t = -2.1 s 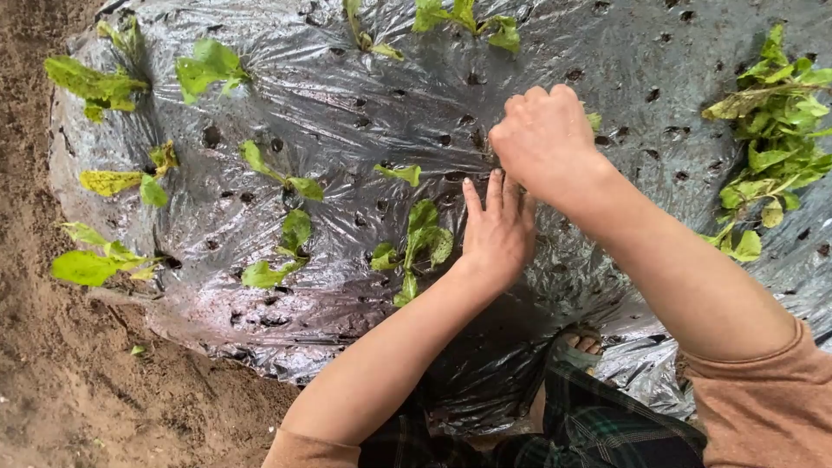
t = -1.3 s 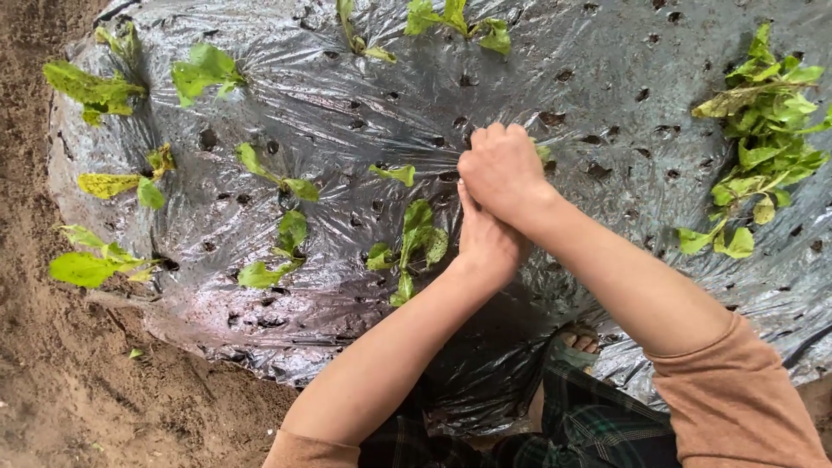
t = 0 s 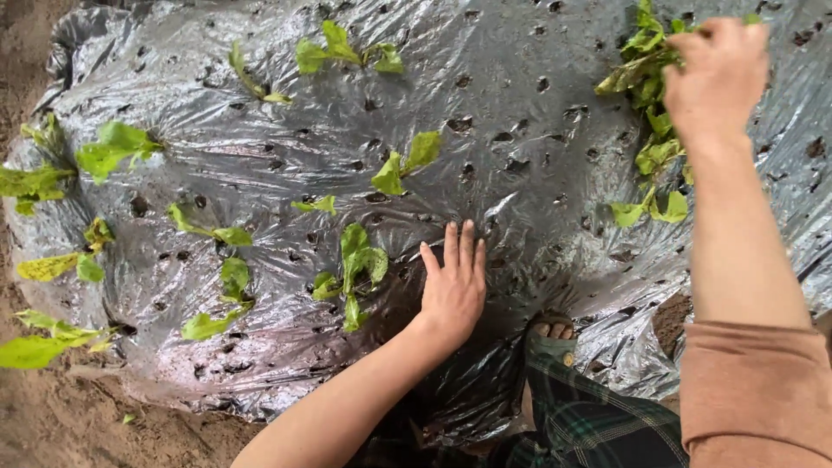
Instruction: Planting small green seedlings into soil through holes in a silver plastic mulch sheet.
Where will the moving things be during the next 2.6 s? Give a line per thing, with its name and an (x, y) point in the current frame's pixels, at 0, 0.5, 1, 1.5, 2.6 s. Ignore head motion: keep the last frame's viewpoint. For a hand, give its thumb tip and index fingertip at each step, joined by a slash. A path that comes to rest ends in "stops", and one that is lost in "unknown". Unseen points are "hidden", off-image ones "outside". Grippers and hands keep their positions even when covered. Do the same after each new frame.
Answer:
small seedling with a yellowed leaf: (637, 70) (644, 43) (677, 55) (498, 277) hidden
left hand: (474, 279)/(482, 240) (483, 312)/(497, 275) (482, 328)/(501, 292) (487, 320)/(496, 293) (482, 323)/(491, 298)
right hand: (663, 66)/(672, 35) (686, 45)/(686, 47) (739, 21)/(733, 3) (467, 241)/(469, 242) (457, 263)/(443, 233)

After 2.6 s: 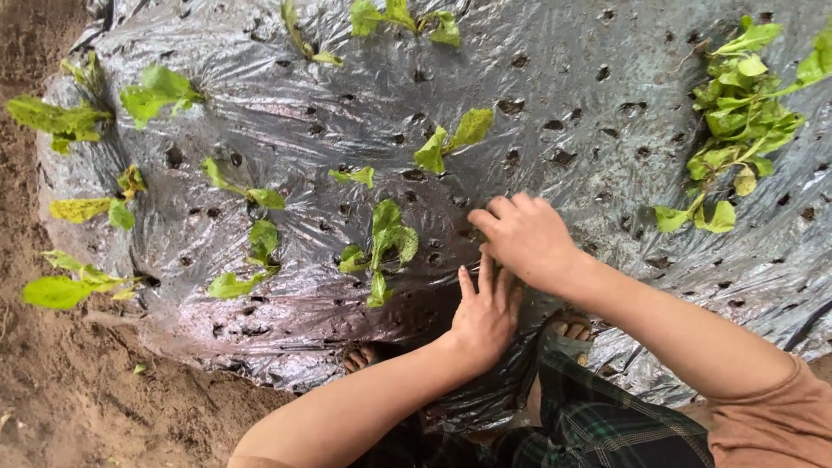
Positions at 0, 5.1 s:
left hand: (504, 313)/(514, 289) (535, 232)/(548, 207)

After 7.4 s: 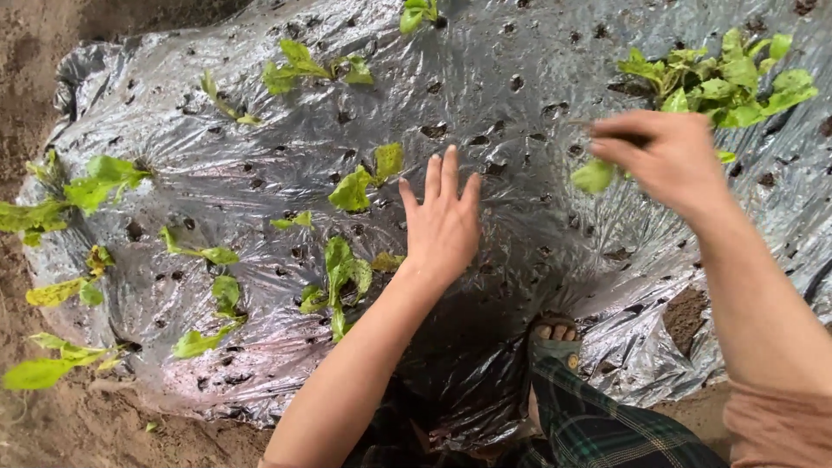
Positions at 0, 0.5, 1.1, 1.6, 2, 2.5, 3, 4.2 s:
small two-leaf green seedling: (598, 169) hidden hidden hidden (446, 129) stops
thin-stemmed seedling with dull green leaves: hidden hidden hidden hidden hidden (711, 44) (566, 137) (561, 125)
left hand: (453, 221)/(475, 172) (469, 222)/(475, 177) (461, 246)/(463, 191) (462, 240)/(465, 198) (466, 261)/(488, 221) (493, 289)/(506, 257) (504, 315)/(512, 291) (504, 305)/(516, 281)
right hand: (596, 148)/(592, 128) (456, 107)/(458, 129) (436, 114)/(436, 114) (432, 126)/(433, 131) (667, 84)/(660, 106) (682, 72)/(701, 53) (572, 169)/(570, 135) (506, 222)/(506, 208)

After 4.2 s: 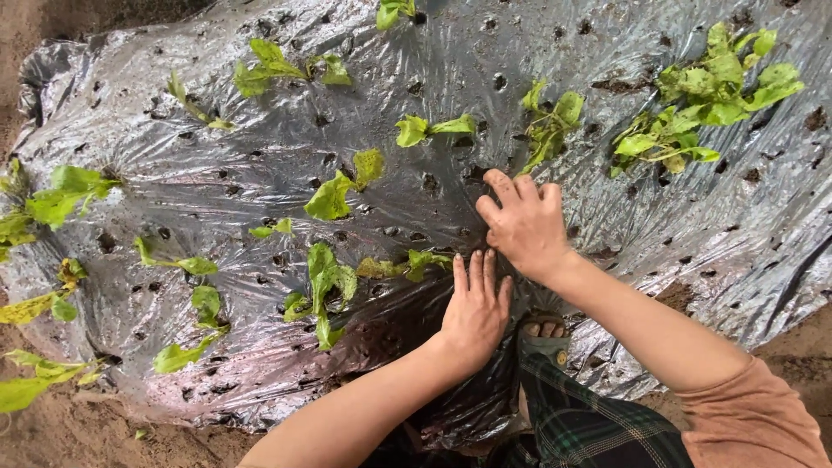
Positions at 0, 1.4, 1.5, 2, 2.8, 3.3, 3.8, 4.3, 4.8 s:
thin-stemmed seedling with dull green leaves: (550, 124) (696, 87) (722, 77) (733, 19) (539, 192) (541, 196) (527, 209) (506, 220) (493, 226)
left hand: (495, 306)/(507, 282) (500, 314)/(513, 277) (500, 314)/(515, 277) (502, 310)/(513, 276) (534, 227)/(523, 206) (507, 226)/(511, 212) (490, 294)/(498, 264) stops
right hand: (496, 222)/(496, 209) (693, 98)/(696, 87) (725, 66)/(735, 74) (820, 34)/(797, 45) (526, 216)/(537, 205) (525, 223)/(526, 203) (518, 225)/(518, 222) (501, 237)/(503, 234) (496, 237)/(501, 240)

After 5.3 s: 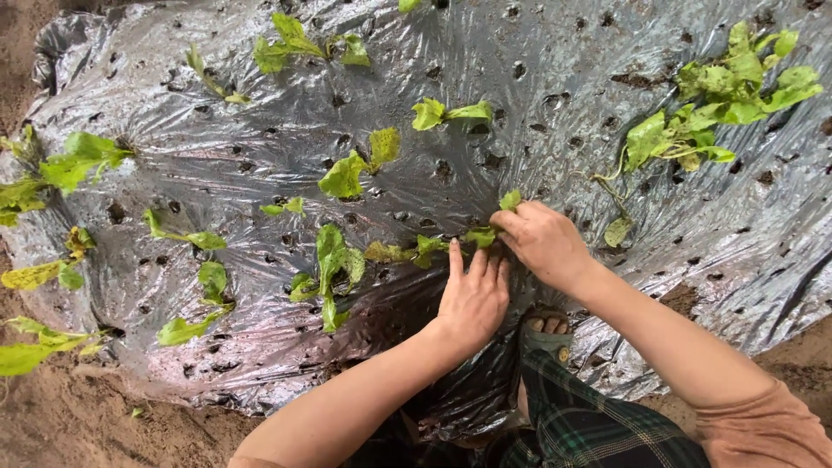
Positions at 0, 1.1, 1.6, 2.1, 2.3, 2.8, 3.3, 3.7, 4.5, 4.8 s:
bunch of leafy green seedlings: hidden (771, 56) (784, 95) outside outside outside outside stops
small pale-stemmed seedling: hidden hidden hidden hidden hidden hidden hidden (718, 140) (655, 120) (653, 11)
left hand: (496, 289)/(503, 262) (496, 289)/(507, 254) (500, 297)/(505, 261) (503, 292)/(500, 273) (516, 271)/(506, 266) (626, 228)/(619, 185) (630, 224)/(629, 182) (654, 154)/(650, 146) (598, 129)/(590, 109) (561, 138)/(569, 73)
right hand: (503, 234)/(500, 224) (697, 124)/(710, 101) (780, 129)/(788, 116) outside (828, 34)/outside outside (762, 77)/(766, 65) (726, 131)/(725, 121) (652, 111)/(645, 109) outside

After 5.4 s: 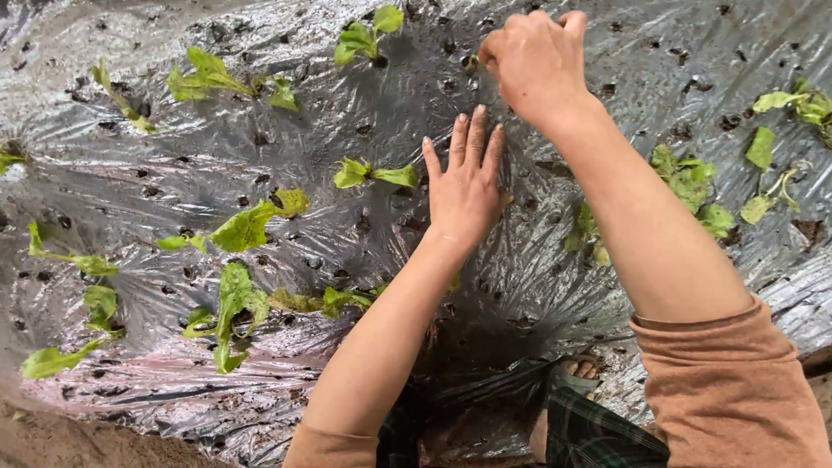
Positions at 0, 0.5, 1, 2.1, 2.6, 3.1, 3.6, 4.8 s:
small wilted seedling: (585, 237) (585, 237) (585, 237) (585, 237) (585, 237) (588, 224) (520, 171) (501, 167)
left hand: (509, 196)/(499, 125) (513, 196)/(501, 127) (513, 196)/(501, 123) (513, 256)/(530, 198) (514, 243)/(524, 210) (509, 255)/(523, 220) (503, 245)/(522, 210) (503, 248)/(524, 209)
right hand: (508, 56)/(487, 64) (487, 58)/(483, 60) (474, 65)/(477, 38) (484, 165)/(493, 152) (567, 177)/(583, 181) (611, 222)/(604, 217) (518, 163)/(523, 158) (499, 172)/(501, 145)

